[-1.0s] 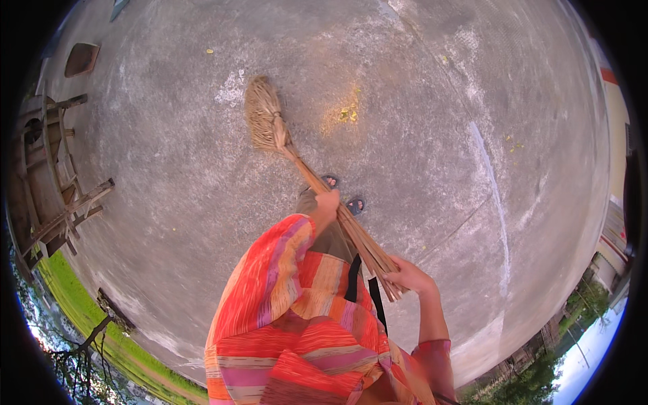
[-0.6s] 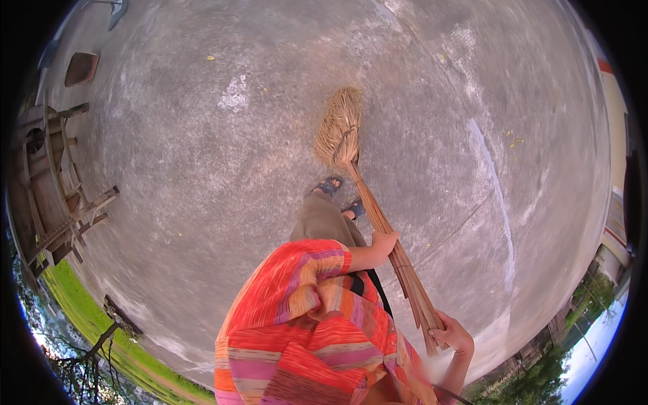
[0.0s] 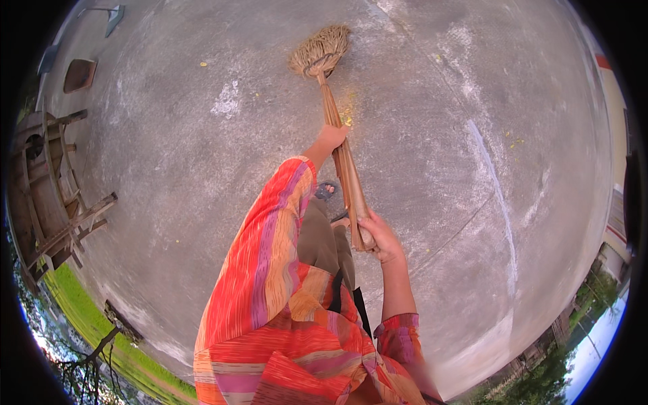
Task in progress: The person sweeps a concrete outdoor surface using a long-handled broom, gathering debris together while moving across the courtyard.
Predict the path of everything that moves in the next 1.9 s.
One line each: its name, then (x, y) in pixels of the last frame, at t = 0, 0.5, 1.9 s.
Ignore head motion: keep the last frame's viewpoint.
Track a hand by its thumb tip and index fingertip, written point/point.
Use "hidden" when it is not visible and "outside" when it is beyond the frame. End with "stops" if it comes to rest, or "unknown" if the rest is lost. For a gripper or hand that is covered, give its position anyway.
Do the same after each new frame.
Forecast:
long-handled straw broom: (332, 113) (349, 204) (361, 206)
left hand: (349, 130)/(336, 136) (367, 235)/(360, 228) (394, 236)/(387, 238)
right hand: (360, 222)/(356, 209) (387, 354)/(385, 338) (438, 343)/(436, 325)

